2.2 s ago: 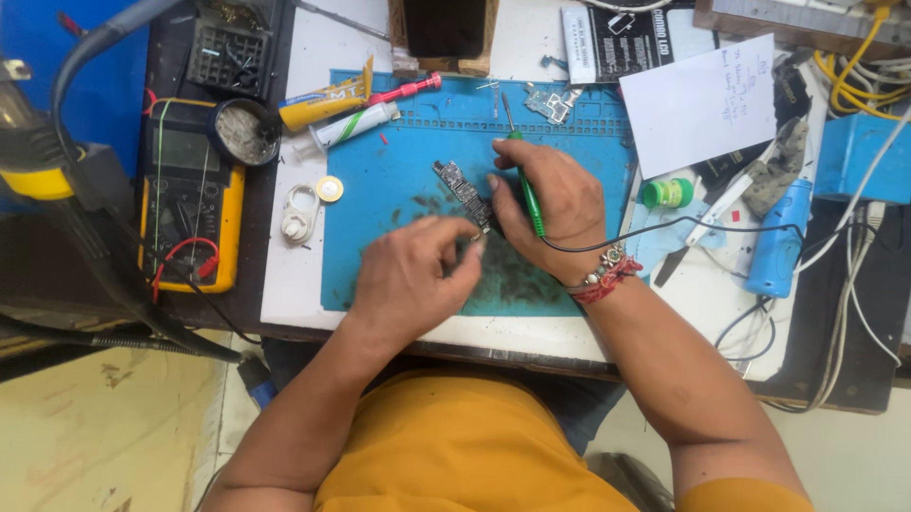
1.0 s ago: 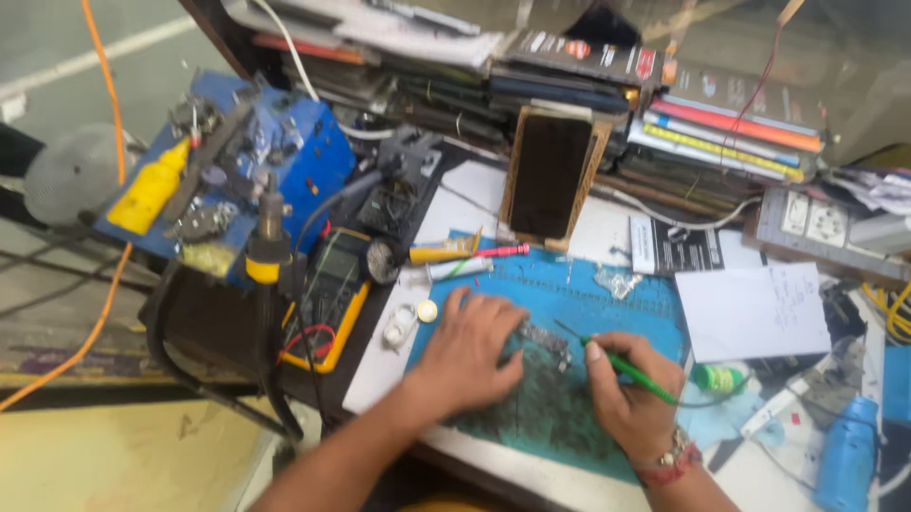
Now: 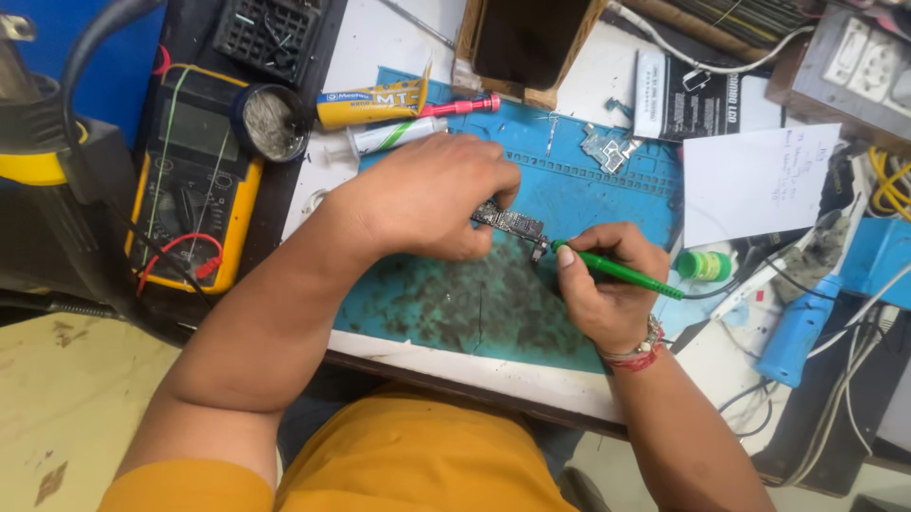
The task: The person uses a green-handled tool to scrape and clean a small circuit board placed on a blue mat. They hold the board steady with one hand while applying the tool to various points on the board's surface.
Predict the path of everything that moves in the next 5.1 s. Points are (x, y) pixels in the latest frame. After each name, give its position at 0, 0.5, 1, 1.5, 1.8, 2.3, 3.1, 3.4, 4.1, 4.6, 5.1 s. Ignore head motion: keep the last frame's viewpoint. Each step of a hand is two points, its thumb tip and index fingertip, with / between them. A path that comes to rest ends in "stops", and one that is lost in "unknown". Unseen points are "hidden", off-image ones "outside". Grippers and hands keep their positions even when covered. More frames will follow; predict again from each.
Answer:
green-handled soldering iron: (598, 262) (597, 250) (600, 244) (597, 239) (595, 236) (591, 231) stops
small dark circuit board: (511, 223) (518, 211) (520, 202) (517, 196) (513, 194) stops
left hand: (481, 233)/(491, 207) (483, 220)/(500, 191) (480, 207)/(497, 184) (477, 201)/(494, 178) (474, 199)/(492, 176) (471, 196)/(489, 170) stops
right hand: (565, 245)/(579, 246) (565, 232)/(579, 233) (566, 226)/(578, 224) (561, 222)/(574, 220) (560, 219)/(572, 216) (557, 214)/(569, 211) stops

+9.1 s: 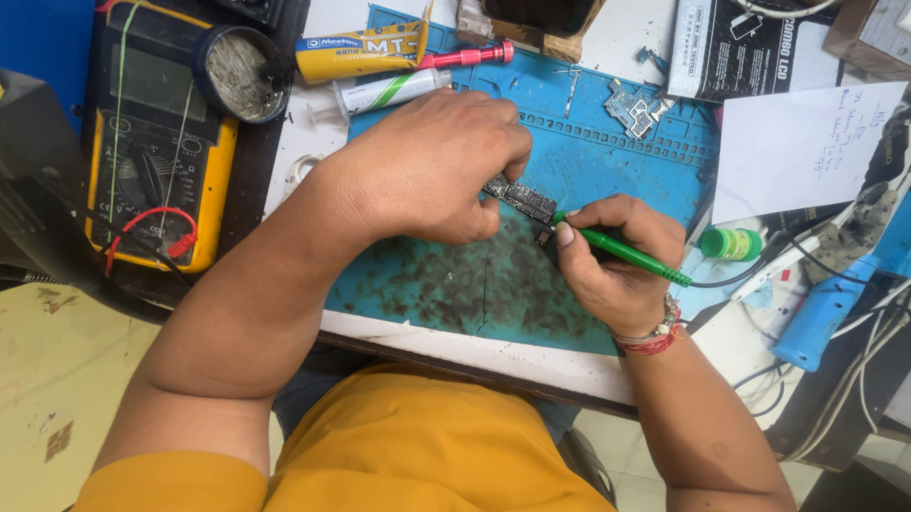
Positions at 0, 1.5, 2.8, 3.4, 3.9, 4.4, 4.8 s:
green-handled soldering iron: (601, 240) (618, 242) stops
right hand: (565, 222)/(578, 220) (585, 219)/(595, 221) stops

